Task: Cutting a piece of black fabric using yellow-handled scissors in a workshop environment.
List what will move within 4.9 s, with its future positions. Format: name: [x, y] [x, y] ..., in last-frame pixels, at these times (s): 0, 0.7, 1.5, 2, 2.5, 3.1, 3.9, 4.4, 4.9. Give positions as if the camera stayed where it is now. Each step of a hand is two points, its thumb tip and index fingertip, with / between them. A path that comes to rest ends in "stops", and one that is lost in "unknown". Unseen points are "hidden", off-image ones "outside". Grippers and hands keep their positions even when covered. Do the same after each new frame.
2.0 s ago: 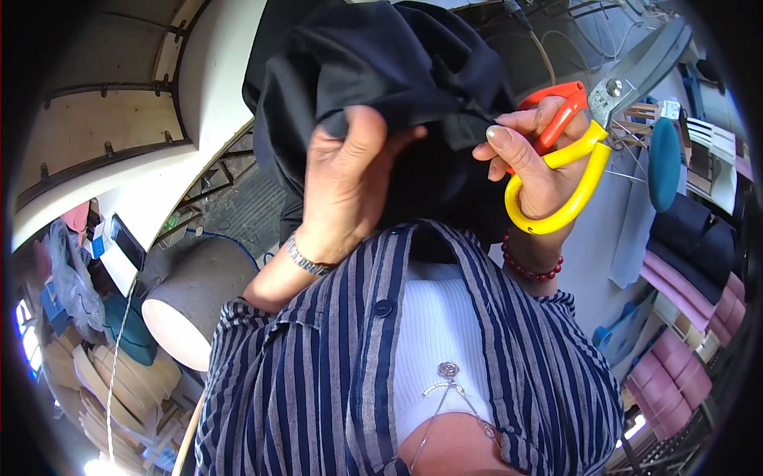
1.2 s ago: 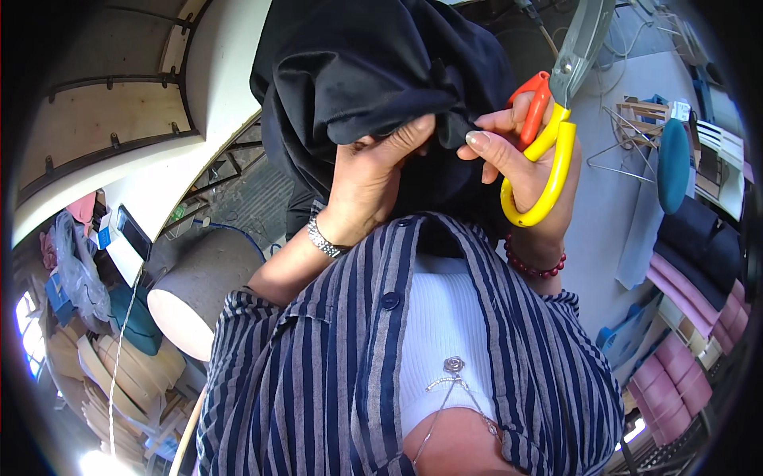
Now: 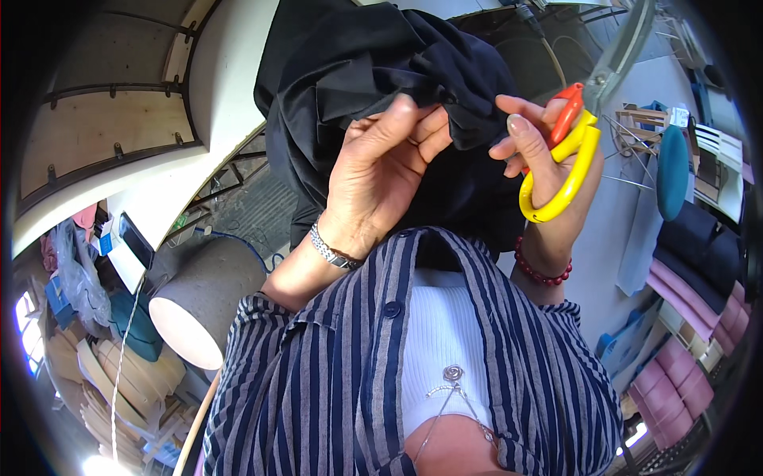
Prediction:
black fabric: [379, 83] [374, 93] [374, 102] [375, 107] [350, 119] [348, 119] [354, 116] [366, 115] [367, 113]
scissors with yellow and red handles: [588, 102] [571, 87] [539, 72] [554, 73] [460, 69] [535, 65] [520, 82] [536, 78] [564, 83]
left hand: [372, 95]/[410, 105] [413, 105]/[437, 101] [446, 121]/[447, 103] [427, 106]/[440, 104] [407, 121]/[418, 110] [398, 111]/[420, 107] [400, 109]/[424, 105] [406, 110]/[430, 108] [406, 109]/[431, 107]
right hand: [523, 115]/[540, 113] [488, 106]/[519, 94] [462, 99]/[496, 83] [486, 90]/[499, 86] [408, 81]/[431, 50] [461, 96]/[487, 82] [449, 121]/[487, 95] [464, 104]/[499, 86] [511, 94]/[518, 92]

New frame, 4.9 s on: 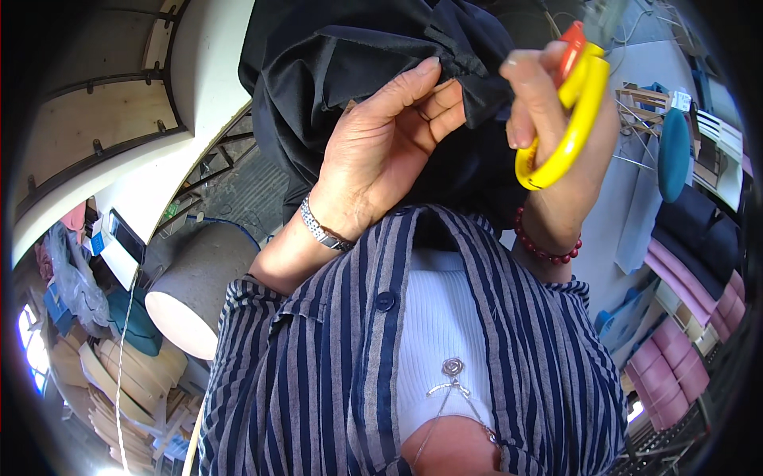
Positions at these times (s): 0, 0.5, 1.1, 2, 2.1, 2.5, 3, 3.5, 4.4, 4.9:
scissors with yellow and red handles: [589, 50] [520, 194] [508, 205] [507, 199] [507, 199] [507, 199] [506, 199] [505, 198] stops
left hand: [413, 69]/[440, 68] [418, 56]/[446, 55] [423, 52]/[451, 55] [430, 56]/[459, 57] [429, 56]/[459, 57] [427, 55]/[458, 59] [424, 59]/[456, 59] [422, 59]/[452, 59] stops
right hand: [533, 56]/[537, 57] [508, 237]/[503, 222] [488, 247]/[498, 241] [494, 249]/[493, 237] [495, 250]/[493, 236] [506, 276]/[493, 235] [506, 282]/[495, 236] [501, 275]/[496, 237] [496, 269]/[496, 235] [490, 258]/[491, 237]

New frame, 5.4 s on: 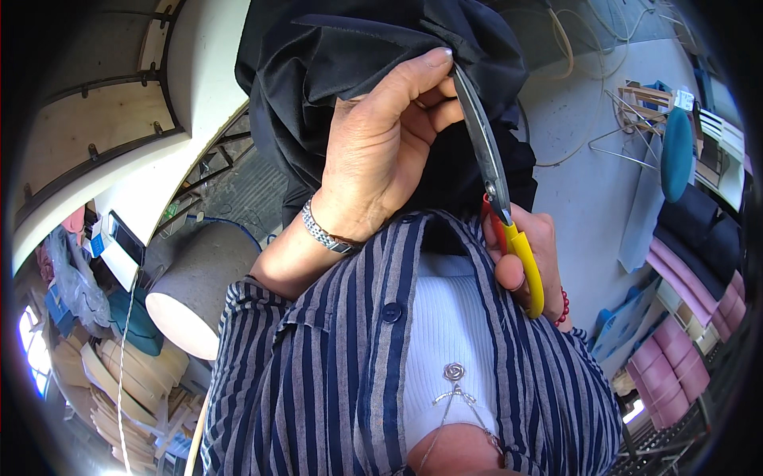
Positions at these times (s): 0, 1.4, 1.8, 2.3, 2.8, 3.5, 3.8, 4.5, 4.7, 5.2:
black fabric: [365, 69] [372, 56] [387, 46] [386, 47] [392, 50] [390, 51] [393, 52] [398, 54] [390, 53] [382, 50]
scissors with yellow and red handles: [500, 205] [589, 141] [599, 97] [613, 96] [561, 17] [577, 130] [586, 138] [601, 92] [605, 86] [603, 73]
left hand: [421, 60]/[445, 57] [421, 51]/[448, 51] [431, 49]/[457, 47] [443, 45]/[470, 44] [447, 56]/[464, 51] [446, 57]/[467, 53] [451, 63]/[472, 58] [474, 60]/[482, 56] [465, 54]/[476, 50] [460, 52]/[471, 49]
right hand: [495, 272]/[491, 240] [493, 150]/[516, 133] [526, 89]/[555, 85] [541, 110]/[569, 103] [523, 62]/[530, 49] [511, 131]/[539, 121] [518, 137]/[545, 132] [515, 94]/[545, 88] [521, 86]/[550, 80] [525, 67]/[558, 63]

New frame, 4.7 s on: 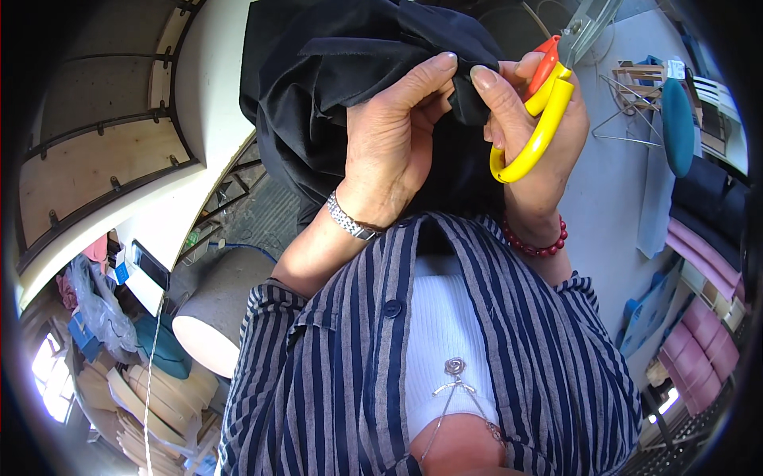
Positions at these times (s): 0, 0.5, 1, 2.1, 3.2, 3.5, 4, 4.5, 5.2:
black fabric: [362, 74] [355, 73] [350, 76] [348, 80] [353, 83] [352, 80] [338, 69] [351, 61] [358, 54]
scissors with yellow and red handles: [561, 62] [557, 50] [526, 49] [506, 38] [505, 61] [500, 51] [534, 83] [552, 4] [536, 34]
left hand: [427, 62]/[438, 57] [422, 62]/[433, 57] [431, 62]/[436, 57] [420, 72]/[433, 66] [423, 64]/[432, 60] [419, 65]/[426, 63] [403, 37]/[415, 39] [426, 21]/[432, 28] [426, 28]/[441, 29]
right hand: [482, 81]/[511, 70] [482, 62]/[515, 52] [460, 72]/[495, 51] [455, 65]/[479, 45] [452, 84]/[480, 61] [452, 81]/[476, 58] [474, 94]/[504, 87] [513, 24]/[532, 16] [471, 48]/[490, 51]

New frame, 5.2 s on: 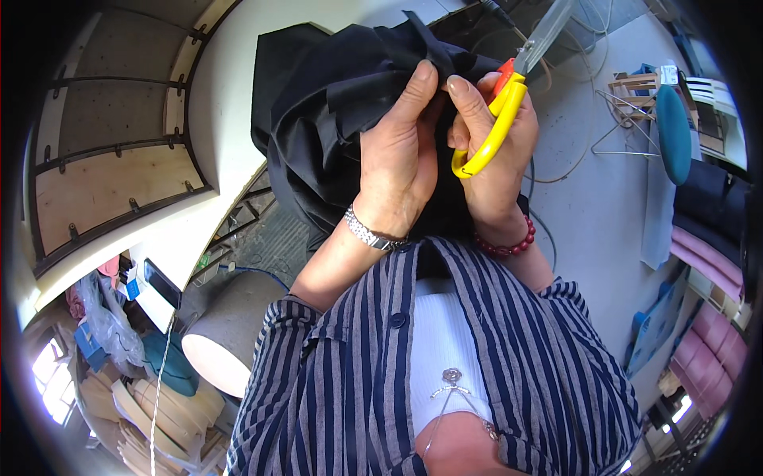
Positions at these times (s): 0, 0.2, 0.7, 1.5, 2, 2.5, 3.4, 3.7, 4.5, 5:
black fabric: [360, 98] [362, 101] [389, 95] [370, 116] [357, 128] [349, 136] [348, 129] [351, 130] [367, 121] [366, 118]
scissors with yellow and red handles: [520, 69] [527, 67] [560, 76] [510, 86] [521, 102] [530, 89] [541, 89] [515, 134] [491, 218] [483, 219]
left hand: [419, 71]/[433, 70] [424, 81]/[438, 77] [318, 122]/[347, 94] [444, 115]/[449, 112] [431, 115]/[440, 110] [428, 119]/[434, 110] [417, 111]/[424, 102] [424, 109]/[433, 102] [433, 101]/[441, 95] [429, 97]/[440, 94]
right hand: [460, 89]/[479, 88] [460, 84]/[478, 80] [488, 81]/[516, 79] [453, 118]/[484, 103] [454, 120]/[487, 109] [470, 117]/[488, 106] [483, 117]/[490, 109] [486, 178]/[483, 158] [486, 271]/[475, 245] [486, 278]/[470, 246]

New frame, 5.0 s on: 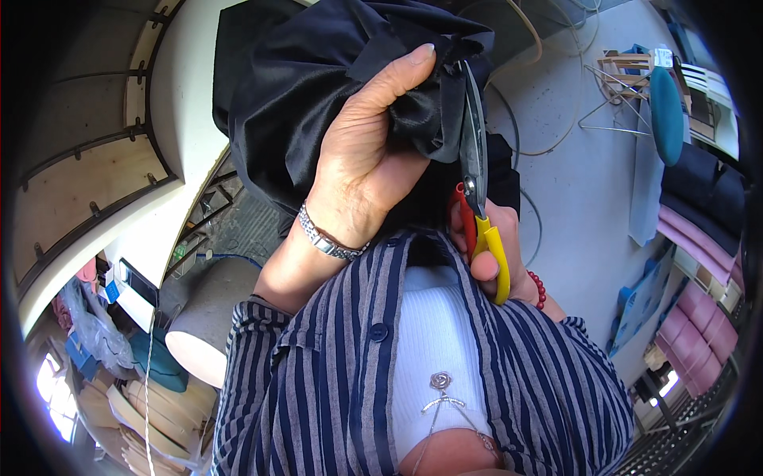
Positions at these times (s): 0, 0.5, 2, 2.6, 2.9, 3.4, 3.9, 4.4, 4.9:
right hand: [484, 271]/[460, 228] [484, 266]/[458, 226] [460, 254]/[460, 219] [469, 254]/[462, 220] [480, 252]/[461, 224] [478, 257]/[459, 224] [476, 256]/[459, 224] [468, 244]/[457, 222] [469, 247]/[455, 222]

